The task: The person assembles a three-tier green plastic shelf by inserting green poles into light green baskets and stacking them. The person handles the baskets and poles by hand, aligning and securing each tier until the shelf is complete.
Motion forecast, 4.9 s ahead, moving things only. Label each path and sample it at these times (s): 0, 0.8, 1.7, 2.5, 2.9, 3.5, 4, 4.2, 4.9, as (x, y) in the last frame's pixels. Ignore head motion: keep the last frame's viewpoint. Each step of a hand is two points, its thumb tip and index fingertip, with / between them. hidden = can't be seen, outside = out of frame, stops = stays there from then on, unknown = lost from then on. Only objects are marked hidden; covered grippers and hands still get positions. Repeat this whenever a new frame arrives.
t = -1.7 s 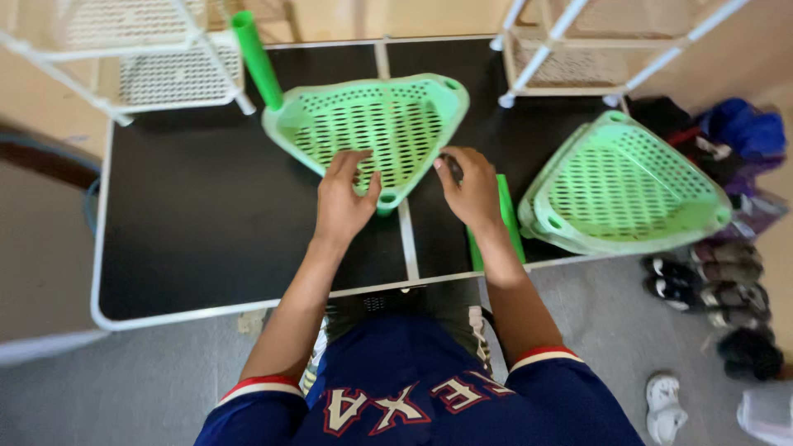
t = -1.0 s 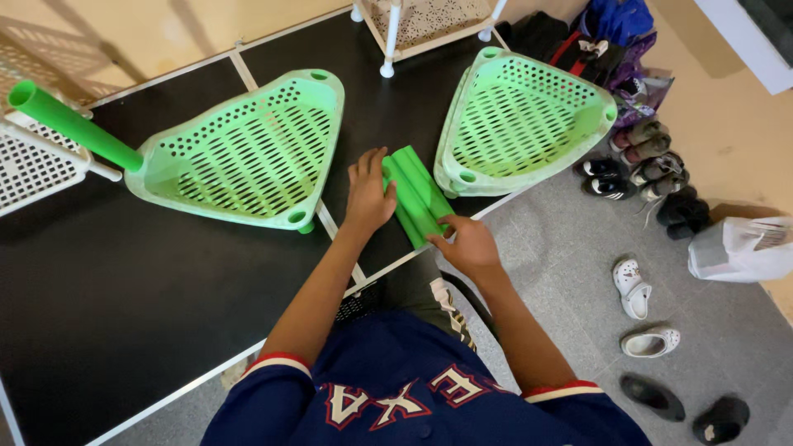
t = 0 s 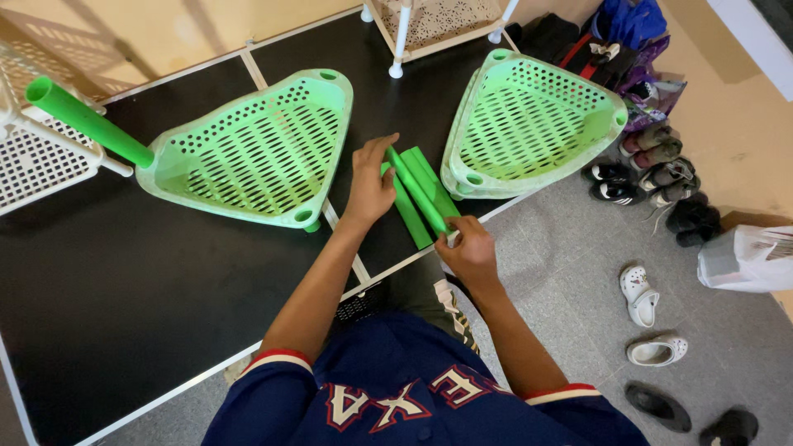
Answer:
light green triangular basket with legs: (258, 155) (258, 155) (258, 155) (254, 171) (239, 160) (205, 158) (192, 163) (173, 160) (157, 155)
green plastic pole: (418, 191) (397, 174) (327, 166) (308, 142) (272, 141) (269, 146) (279, 159) (285, 165) (289, 165)
left hand: (390, 173)/(396, 137) (352, 168)/(343, 161) (282, 230)/(265, 231) (242, 208)/(249, 193) (243, 208)/(241, 191) (235, 213)/(200, 192) (234, 220)/(181, 199) (235, 224)/(173, 203) (223, 229)/(163, 204)
right hand: (441, 235)/(447, 221) (440, 185)/(444, 178) (311, 177)/(308, 182) (289, 160)/(288, 155) (254, 174)/(252, 154) (247, 187)/(250, 160) (254, 204)/(260, 177) (258, 210)/(263, 180) (253, 216)/(262, 187)

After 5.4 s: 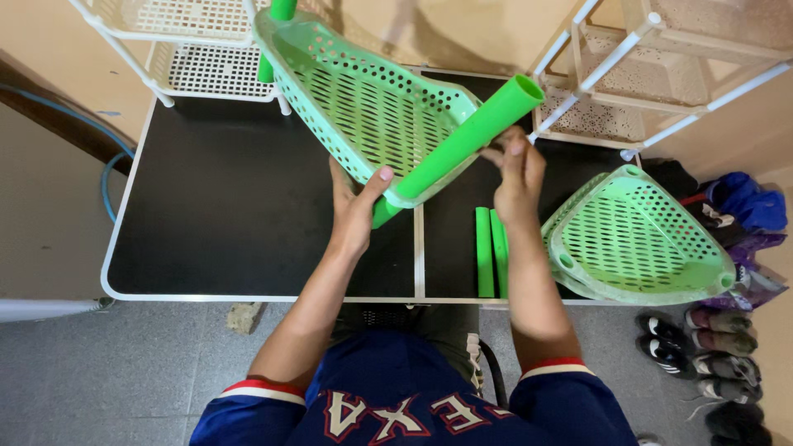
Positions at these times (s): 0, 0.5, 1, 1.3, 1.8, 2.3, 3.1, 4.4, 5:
light green triangular basket with legs: (369, 111) (392, 128) (415, 158) (414, 145) (403, 135) (392, 148) (387, 149) (386, 139) (386, 139)
green plastic pole: (466, 140) (415, 184) (324, 197) (307, 116) (324, 43) (318, 57) (314, 65) stops
green plastic pole: (517, 245) (517, 245) (517, 245) (517, 245) (517, 245) (517, 245) (517, 245) (517, 245) (533, 237)
left hand: (386, 169)/(351, 136) (354, 180)/(345, 146) (315, 175)/(336, 170) (251, 142)/(280, 126) (378, 178)/(357, 155) (361, 178)/(350, 160) (354, 175)/(348, 159) (493, 199)/(495, 189) (509, 216)/(519, 191)
right hand: (518, 136)/(491, 133) (500, 124)/(503, 113) (475, 180)/(466, 150) (477, 173)/(473, 152) (439, 174)/(446, 160) (423, 180)/(432, 171) (415, 178)/(424, 172) (524, 230)/(530, 224) (532, 278)/(550, 270)

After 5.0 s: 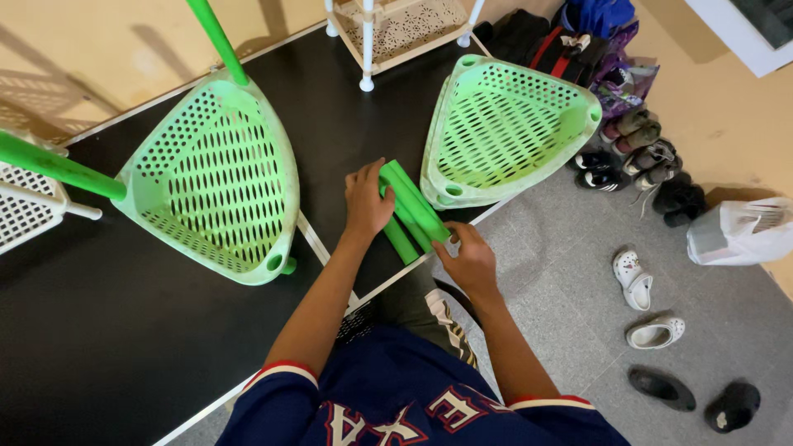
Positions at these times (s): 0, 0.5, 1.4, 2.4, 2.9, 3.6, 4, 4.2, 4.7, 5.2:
light green triangular basket with legs: (217, 180) (217, 180) (217, 180) (217, 180) (224, 194) (183, 168) (176, 168) (170, 171) (177, 174) (196, 163)
green plastic pole: (56, 167) (56, 167) (56, 167) (56, 167) (53, 158) (32, 54) (48, 44) (60, 43) (115, 34) (90, 53)
green plastic pole: (416, 199) (420, 198) (345, 218) (302, 235) (305, 230) (236, 250) (234, 270) (239, 281) (254, 287) (267, 298)
left hand: (388, 188)/(381, 159) (391, 178)/(389, 152) (311, 225)/(284, 189) (218, 283)/(184, 284) (231, 280)/(219, 263) (139, 282)/(133, 261) (160, 289)/(117, 275) (153, 292)/(103, 282) (171, 292)/(109, 285) (183, 291)/(115, 278)
right hand: (434, 243)/(446, 225) (445, 241)/(453, 228) (397, 212)/(377, 219) (312, 259)/(300, 254) (315, 253)/(302, 246) (263, 258)/(244, 226) (259, 279)/(241, 247) (265, 299)/(243, 258) (266, 309)/(249, 277) (278, 320)/(262, 287)

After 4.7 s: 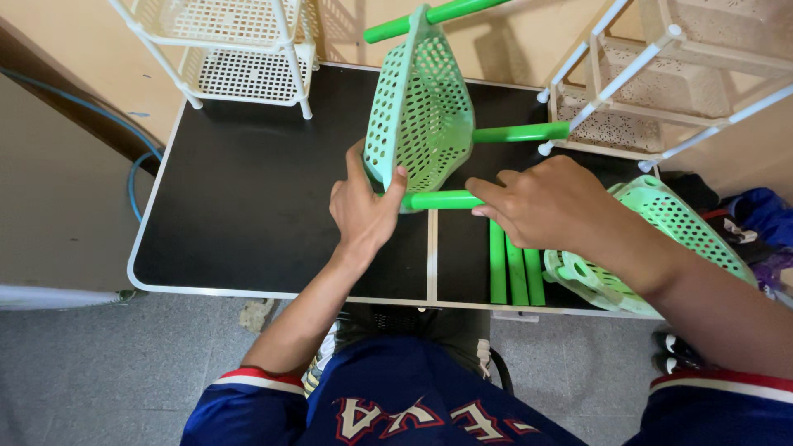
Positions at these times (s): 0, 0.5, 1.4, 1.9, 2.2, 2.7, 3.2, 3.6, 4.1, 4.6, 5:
light green triangular basket with legs: (419, 109) (437, 109) (429, 134) (427, 147) (420, 139) (417, 136) (415, 134) (412, 137) (411, 134) (417, 133) (417, 133)
green plastic pole: (468, 6) (439, 8) (393, 11) (407, 18) (385, 21) (370, 29) (369, 35) (370, 33) (369, 34) (380, 30) (380, 30)
green plastic pole: (468, 199) (474, 209) (453, 180) (358, 196) (375, 184) (397, 182) (376, 164) (363, 167) (363, 171) (369, 166) (369, 166)
left hand: (402, 171)/(367, 142) (407, 176)/(374, 140) (393, 197)/(387, 183) (334, 191)/(353, 184) (346, 191)/(359, 180) (368, 197)/(373, 182) (356, 183)/(364, 178) (348, 174)/(357, 171) (341, 179)/(339, 169) (380, 213)/(380, 221) (447, 221)/(445, 225)
right hand: (478, 215)/(477, 189) (479, 228)/(483, 200) (460, 191)/(486, 168) (507, 166)/(538, 147) (482, 175)/(513, 142) (456, 178)/(470, 159) (446, 177)/(459, 161) (437, 178)/(453, 158) (430, 194)/(452, 160) (442, 197)/(444, 188) (491, 217)/(493, 209)

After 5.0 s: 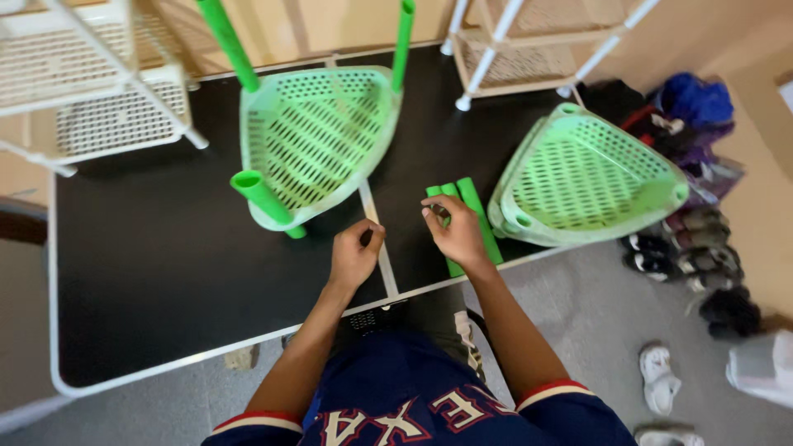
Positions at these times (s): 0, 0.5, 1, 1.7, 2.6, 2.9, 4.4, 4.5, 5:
light green triangular basket with legs: (316, 139) (316, 139) (316, 139) (316, 139) (316, 139) (316, 139) (316, 139) (314, 163) (330, 166)
green plastic pole: (229, 41) (229, 41) (229, 41) (229, 41) (229, 41) (229, 41) (229, 41) (243, 50) (243, 76)
green plastic pole: (263, 198) (263, 198) (263, 198) (263, 198) (263, 198) (263, 198) (263, 198) (278, 209) (320, 225)
light green triangular basket: (589, 177) (589, 177) (589, 177) (602, 202) (604, 137) (508, 99) (345, 19) (344, 19) (353, 44)
left hand: (382, 227)/(381, 231) (440, 222)/(434, 227) (511, 210)/(504, 192) (535, 218)/(528, 196) (493, 209)/(488, 183) (412, 205)/(405, 180) (236, 204)/(263, 187) (244, 208)/(281, 194) (297, 226)/(330, 211)
right hand: (425, 211)/(425, 202) (481, 220)/(481, 214) (630, 239)/(644, 230) (624, 249)/(638, 251) (614, 193)/(648, 187) (546, 155)/(577, 135) (323, 214)/(293, 159) (323, 209)/(290, 152) (312, 219)/(277, 154)

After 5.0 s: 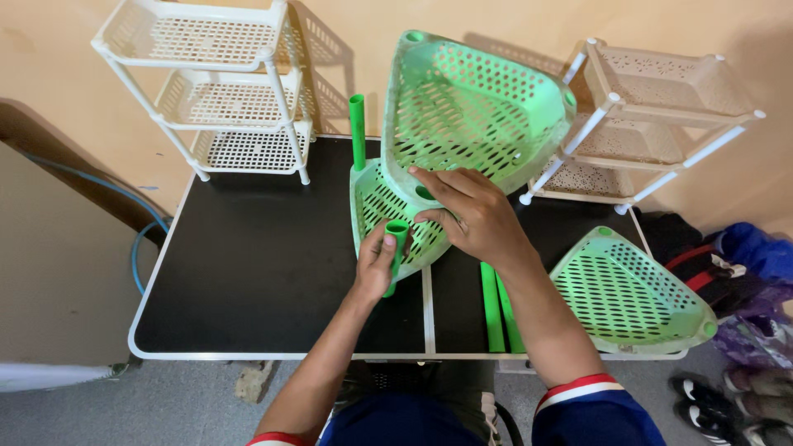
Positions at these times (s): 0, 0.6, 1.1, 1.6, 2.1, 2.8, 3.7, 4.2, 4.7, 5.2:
light green triangular basket with legs: (403, 211) (411, 214) (406, 235) (416, 239) (420, 242) (405, 231) (391, 221) (376, 213) (377, 195) (386, 183)
green plastic pole: (358, 131) (361, 138) (357, 144) (352, 151) (368, 164) (354, 136) (351, 134) (337, 118) (340, 90) (329, 88)
green plastic pole: (394, 248) (403, 259) (399, 264) (401, 247) (410, 236) (408, 227) (400, 223) (400, 221) (410, 209) (437, 192)
light green triangular basket: (471, 114) (460, 91) (434, 140) (443, 115) (443, 121) (438, 118) (435, 114) (421, 105) (430, 87) (418, 71)
left hand: (390, 235)/(411, 233) (398, 252)/(418, 251) (397, 255)/(415, 249) (401, 221)/(419, 212) (419, 217)/(429, 214) (420, 216)/(424, 211) (413, 212)/(403, 189) (411, 208)/(399, 187) (418, 198)/(400, 173) (442, 179)/(435, 151)
right hand: (417, 220)/(414, 167) (448, 202)/(430, 161) (415, 233)/(397, 193) (434, 191)/(403, 150) (441, 195)/(406, 151) (430, 201)/(401, 155) (427, 202)/(397, 156) (430, 216)/(398, 155) (442, 211)/(440, 132) (421, 255)/(417, 213)

